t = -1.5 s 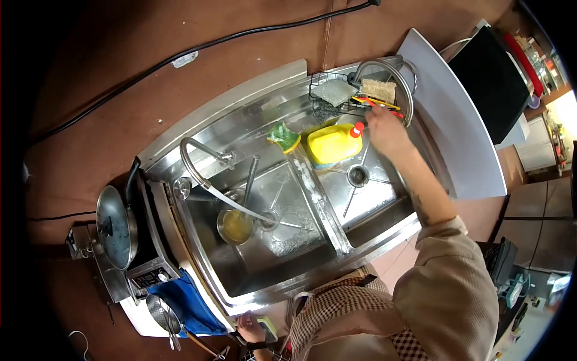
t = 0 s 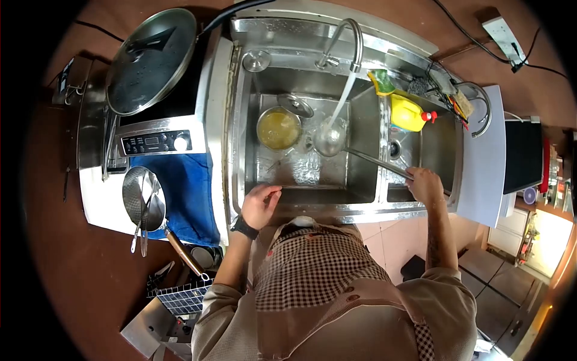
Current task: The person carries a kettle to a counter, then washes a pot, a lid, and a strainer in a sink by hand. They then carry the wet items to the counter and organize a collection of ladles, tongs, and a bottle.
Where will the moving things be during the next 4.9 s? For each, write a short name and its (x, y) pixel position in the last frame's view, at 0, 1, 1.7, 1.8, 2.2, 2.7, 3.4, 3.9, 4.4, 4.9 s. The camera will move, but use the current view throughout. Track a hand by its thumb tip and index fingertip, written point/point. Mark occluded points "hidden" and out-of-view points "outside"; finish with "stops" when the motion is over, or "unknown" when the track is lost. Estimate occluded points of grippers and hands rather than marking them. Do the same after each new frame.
long steel ladle: (356, 153) (345, 142) (367, 156) (363, 153) (359, 152) (360, 148) (328, 106) (322, 106) (338, 135) (346, 148)
left hand: (279, 194)/(279, 189) (322, 106)/(331, 110) (330, 110)/(324, 105) (320, 106)/(323, 106) (315, 112)/(327, 111) (321, 122)/(326, 122) (318, 82)/(326, 82) (310, 75)/(315, 76) (322, 117)/(330, 116) (320, 138)/(321, 137)
right hand: (409, 180)/(409, 174) (365, 174)/(358, 163) (398, 206)/(390, 187) (397, 207)/(389, 186) (399, 204)/(397, 180) (406, 201)/(398, 180) (327, 86)/(319, 99) (332, 129)/(336, 133) (369, 163)/(367, 152) (384, 183)/(382, 171)

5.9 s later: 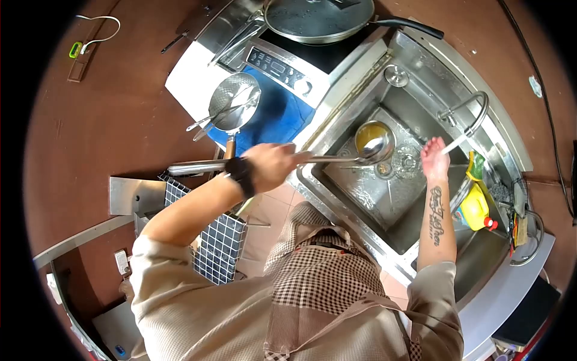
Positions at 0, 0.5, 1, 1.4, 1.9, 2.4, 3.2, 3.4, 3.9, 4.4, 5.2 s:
long steel ladle: (311, 160) (209, 116) (215, 126) (211, 123) (206, 123) stops
small steel pot: (372, 138) (372, 138) (389, 155) (426, 187) (434, 208) (389, 183) (432, 181) (453, 208) (474, 241) (482, 239) (420, 169)
yellow and green sponge: (475, 166) (475, 166) (475, 166) (475, 166) (475, 166) (475, 166) (450, 171) (450, 197) (464, 235) (466, 226) (412, 194)
left hand: (292, 163)/(304, 153) (177, 134)/(183, 123) (192, 131)/(196, 126) (193, 126)/(197, 119) (240, 143)/(244, 126) (367, 174)/(366, 158) (421, 182)/(413, 159) (443, 205)/(442, 182) (469, 238)/(460, 223) (466, 245)/(471, 212) (399, 166)/(394, 140)
right hand: (439, 137)/(434, 140) (393, 160)/(395, 162) (395, 162)/(397, 164) (407, 179)/(407, 180) (445, 197)/(445, 198) (411, 193)/(407, 194) (459, 180)/(465, 171) (492, 212)/(494, 209) (489, 219)/(489, 216) (469, 229)/(474, 226) (414, 171)/(413, 165)

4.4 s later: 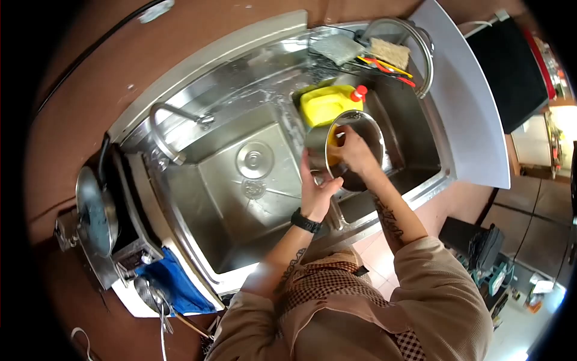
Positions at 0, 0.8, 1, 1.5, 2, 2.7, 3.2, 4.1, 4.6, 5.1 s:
small steel pot: (345, 149) (218, 212) (214, 218) (233, 217) (244, 212) (239, 203) (260, 207) (223, 212) (223, 217) (219, 216)
yellow and green sponge: (334, 144) (250, 219) (230, 236) (238, 236) (238, 219) (238, 195) (247, 201) hidden hidden (207, 206)
left hand: (338, 178)/(304, 148) (204, 240)/(188, 223) (204, 243)/(186, 228) (214, 239)/(196, 223) (226, 236)/(211, 220) (219, 227)/(214, 216) (233, 229)/(226, 217) (218, 228)/(223, 214) (177, 242)/(189, 233) (200, 228)/(201, 220)
right hand: (331, 150)/(336, 136) (224, 213)/(220, 206) (217, 235)/(214, 234) (220, 237)/(220, 238) (226, 215)/(225, 212) (239, 220)/(240, 212) (248, 220)/(250, 205) (230, 201)/(224, 205) (221, 178)/(219, 191) (216, 225)/(208, 212)

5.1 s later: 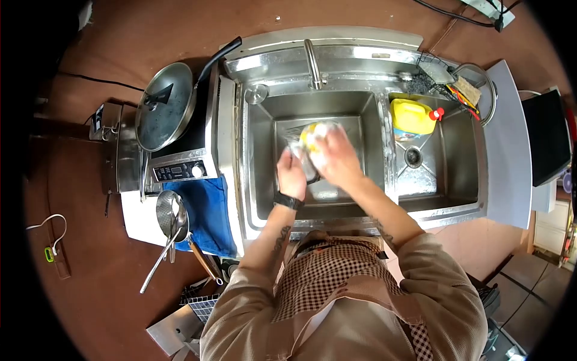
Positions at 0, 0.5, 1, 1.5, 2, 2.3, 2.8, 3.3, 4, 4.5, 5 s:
small steel pot: (314, 152) (314, 168) (303, 146) (317, 169) (350, 174) stops
round steel pot lid: (328, 136) (328, 136) (328, 136) (328, 136) (328, 136) (332, 130) (334, 143) (287, 148) (291, 156) (318, 143) (317, 160)
yellow and green sponge: (313, 135) (315, 136) (330, 154) (345, 157) (360, 185) (363, 176) (302, 147) (302, 115) (311, 133) (299, 147) (329, 121)
left hand: (296, 151)/(300, 145) (285, 159)/(293, 158) (287, 147)/(290, 143) (324, 192)/(326, 188) (321, 142)/(319, 146) (327, 135)/(326, 136) (317, 153)/(317, 146) (272, 147)/(271, 135) (260, 157)/(262, 153) (286, 151)/(288, 146) (305, 167)/(320, 164)
right hand: (318, 152)/(317, 138) (324, 140)/(317, 133) (325, 161)/(325, 153) (348, 160)/(351, 152) (362, 186)/(361, 180) (366, 177)/(366, 170) (311, 142)/(311, 133) (292, 132)/(289, 121) (314, 133)/(312, 127) (311, 171)/(300, 159) (341, 121)/(336, 114)

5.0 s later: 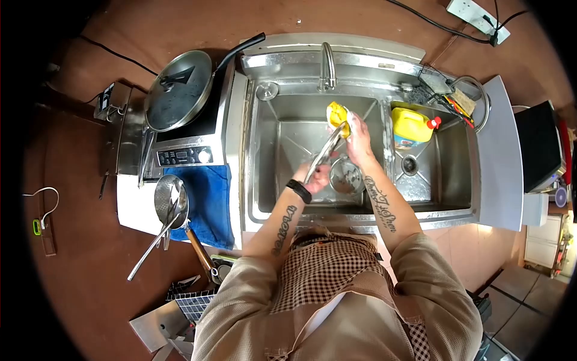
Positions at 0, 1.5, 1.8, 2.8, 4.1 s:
round steel pot lid: (325, 153) (324, 133) (332, 136) (346, 136) (334, 133)
yellow and green sponge: (338, 118) (376, 111) (380, 107) stops
left hand: (314, 158)/(328, 156) (323, 139)/(314, 140) (330, 141)/(330, 140) (330, 131)/(322, 129) (319, 145)/(319, 143)
right hand: (351, 117)/(345, 111) (375, 117)/(382, 107) (343, 89)/(347, 74) (359, 136)/(358, 133) (330, 148)/(324, 141)

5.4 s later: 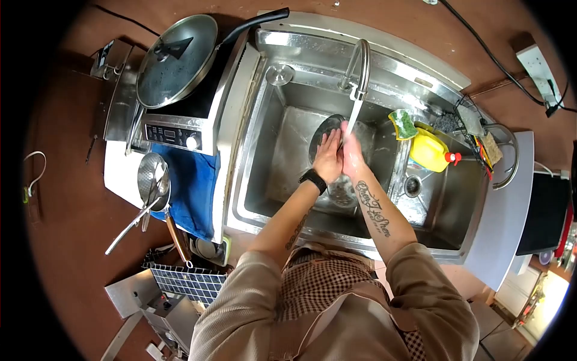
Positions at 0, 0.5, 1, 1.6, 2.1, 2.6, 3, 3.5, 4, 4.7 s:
small steel pot: (342, 191) (342, 191) (345, 187) (341, 163) (348, 137) (328, 143) (344, 148) (340, 144) (350, 157) (341, 140)
round steel pot lid: (326, 138) (321, 124) (345, 134) (291, 168) (278, 182) (270, 190) (269, 192) (276, 191) (273, 194) (272, 194)
left hand: (339, 150)/(339, 130) (307, 147)/(310, 146) (355, 135)/(354, 134) (282, 172)/(279, 173) (270, 185)/(271, 187) (262, 192)/(264, 194) (259, 194)/(263, 199) (266, 193)/(269, 198) (263, 197)/(265, 201) (260, 196)/(265, 198)
right hand: (345, 124)/(335, 129) (330, 120)/(331, 112) (360, 175)/(361, 169) (334, 180)/(337, 183) (336, 163)/(338, 163) (345, 127)/(339, 131) (374, 151)/(363, 153) (359, 150)/(358, 148) (362, 166)/(361, 161) (346, 179)/(339, 174)

